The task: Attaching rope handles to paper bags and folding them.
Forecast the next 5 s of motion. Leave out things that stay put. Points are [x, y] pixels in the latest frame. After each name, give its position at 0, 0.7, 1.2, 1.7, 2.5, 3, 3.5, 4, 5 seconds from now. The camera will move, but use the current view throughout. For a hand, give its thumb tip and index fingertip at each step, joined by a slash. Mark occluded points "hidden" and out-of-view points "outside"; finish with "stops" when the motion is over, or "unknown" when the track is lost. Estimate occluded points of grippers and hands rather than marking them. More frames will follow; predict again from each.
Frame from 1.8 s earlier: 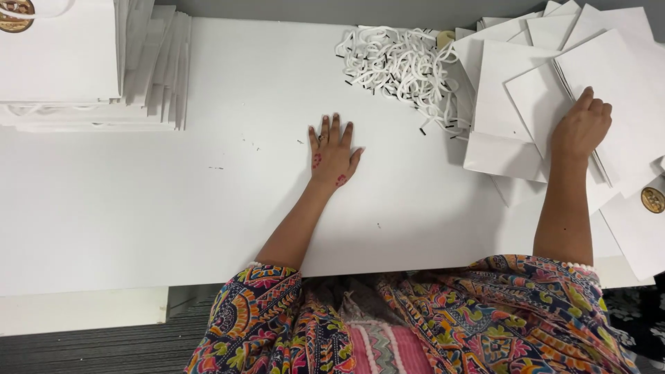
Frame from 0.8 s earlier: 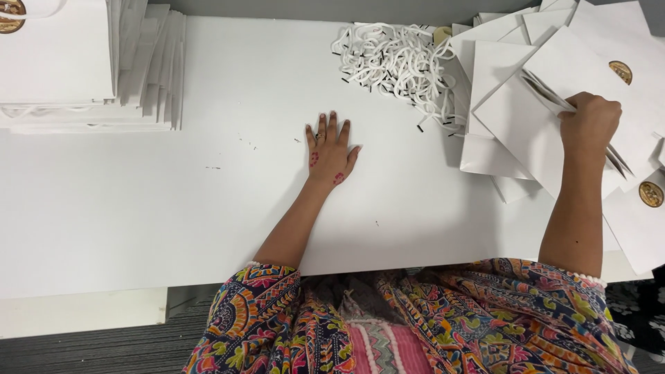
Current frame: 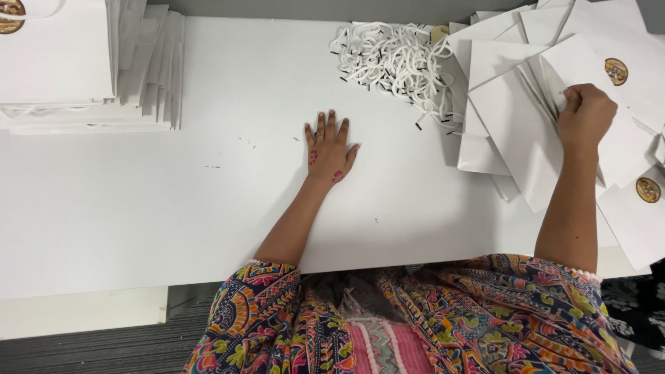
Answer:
white paper bag with round gold logo: [561, 125] [360, 175] [345, 172] [345, 172] [345, 170] [340, 159] [335, 152] stops
white paper bag with round gold logo: hidden [511, 124] [503, 132] [560, 59] [487, 51] stops
white rope handle with black tips: hidden hidden hidden hidden [422, 100] [355, 113] [349, 120] [349, 124] [349, 126]
left hand: [357, 145]/[344, 121] [295, 116]/[288, 100] [280, 135]/[269, 108] [288, 126]/[269, 106] [311, 205]/[330, 145] [314, 177]/[319, 156] [304, 176]/[307, 167] [302, 173]/[302, 167] [304, 169]/[302, 166]
right hand: [569, 97]/[565, 96] [344, 180]/[349, 178] [429, 156]/[467, 122] [520, 80]/[525, 63] [411, 118]/[416, 117] [335, 140]/[330, 135] [324, 155]/[317, 155] [326, 162]/[315, 161] [326, 161]/[318, 160]

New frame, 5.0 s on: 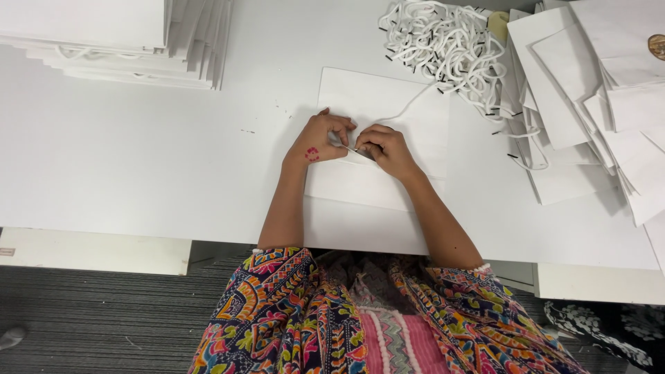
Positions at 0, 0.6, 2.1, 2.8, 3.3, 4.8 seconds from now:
right hand: [366, 146]/[359, 145] [361, 149]/[357, 147] [356, 149]/[353, 145] [359, 152]/[360, 150] [358, 158]/[358, 151] [364, 135]/[365, 137]

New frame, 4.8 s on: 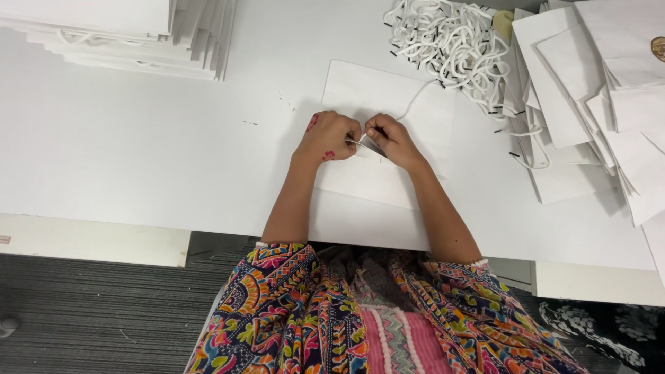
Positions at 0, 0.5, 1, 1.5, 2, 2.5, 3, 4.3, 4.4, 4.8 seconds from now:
right hand: [368, 131]/[369, 133] [371, 128]/[370, 131] [374, 122]/[372, 122] [369, 133]/[362, 123] [360, 134]/[360, 131] [378, 132]/[365, 123] [371, 128]/[371, 126] [364, 139]/[360, 137] [364, 141]/[363, 138] [364, 154]/[362, 147]

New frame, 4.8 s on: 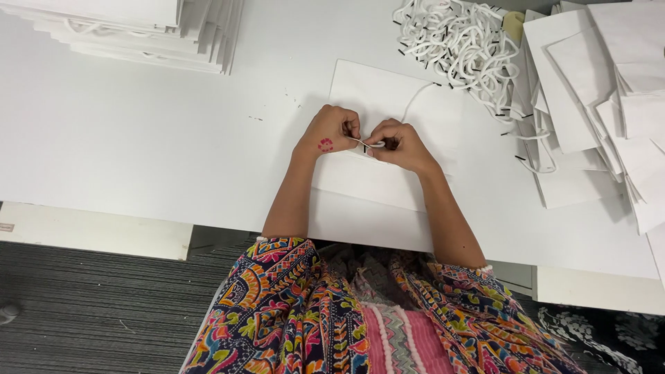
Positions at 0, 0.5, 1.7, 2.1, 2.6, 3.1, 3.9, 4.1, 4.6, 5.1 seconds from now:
white rope handle with black tips: [403, 118] [405, 120] [402, 112] [399, 112] [407, 135] [409, 126] [379, 92] stops
left hand: [355, 143]/[352, 137] [355, 143]/[353, 137] [354, 140]/[353, 135] [374, 155]/[376, 135] [388, 160]/[395, 125] [360, 113]/[328, 76] [407, 160]/[408, 133] [409, 157]/[406, 133] [405, 136]/[398, 133] [392, 135]/[396, 133]
right hand: [370, 152]/[368, 144] [362, 159]/[370, 145] [382, 132]/[382, 128] [395, 123]/[389, 117] [420, 111]/[413, 107] [426, 109]/[419, 104] [439, 106]/[435, 105] [432, 111]/[432, 102] [434, 115]/[434, 108] [419, 133]/[421, 130]

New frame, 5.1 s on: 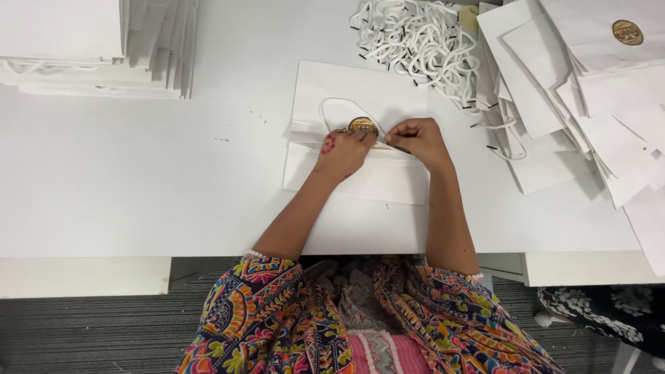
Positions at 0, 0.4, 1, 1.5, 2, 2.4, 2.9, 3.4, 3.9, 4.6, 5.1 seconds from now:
white paper bag with round gold logo: [359, 133] [358, 135] [357, 135] [357, 134] [356, 134] [356, 133] [354, 132] [353, 132] [347, 131] stops
left hand: [362, 143]/[367, 141] [361, 144]/[365, 143] [360, 145]/[364, 144] [359, 145]/[363, 145] [362, 146]/[366, 144] [374, 148]/[368, 150] [375, 146]/[369, 150] [377, 144]/[367, 147] [372, 139]/[364, 143] [360, 136]/[362, 137] [362, 138]/[362, 140]
right hand: [389, 139]/[390, 136] [389, 140]/[390, 138] [388, 141]/[390, 139] [387, 144]/[389, 141] [385, 146]/[387, 143] [387, 145]/[388, 142] [384, 144]/[387, 141] [385, 150]/[382, 141] [379, 154]/[380, 142] [372, 145]/[372, 137] [379, 139]/[379, 139]

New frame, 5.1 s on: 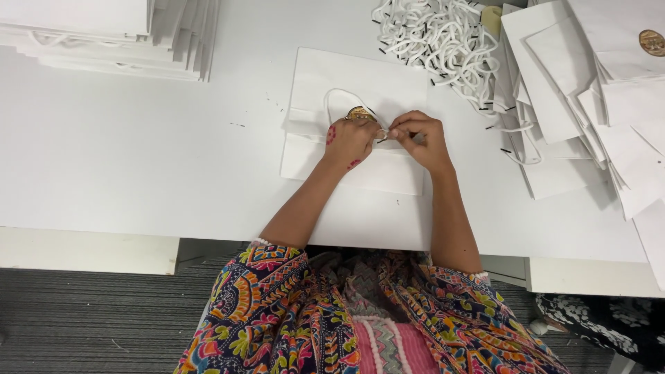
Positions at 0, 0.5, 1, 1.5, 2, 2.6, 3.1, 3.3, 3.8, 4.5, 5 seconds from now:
white paper bag with round gold logo: [356, 123] [360, 125] [360, 121] [366, 117] [371, 119] [369, 137] [367, 147] [371, 144] [369, 140] [373, 135] [374, 132]
white rope handle with black tips: [347, 92] [351, 95] [373, 95] [370, 100] [370, 100] hidden hidden hidden hidden hidden hidden
white rope handle with black tips: hidden hidden hidden [449, 84] [454, 86] [434, 96] [414, 109] [409, 106] [406, 106] [408, 120] [410, 120]
left hand: [375, 131]/[375, 133] [383, 136]/[377, 139] [381, 141]/[373, 131] [345, 141]/[342, 99] [351, 130]/[336, 104] [346, 112]/[323, 124] [347, 113]/[322, 127] [347, 111]/[330, 120] [352, 133]/[337, 106] [351, 126]/[336, 104] [351, 123]/[344, 100]
right hand: [392, 134]/[392, 133] [393, 138]/[385, 132] [409, 121]/[407, 114] [435, 105]/[437, 94] [444, 95]/[446, 97] [426, 117]/[435, 120] [388, 142]/[385, 143] [365, 115]/[359, 110] [365, 106]/[362, 99] [356, 117]/[361, 117] [358, 117]/[364, 118]

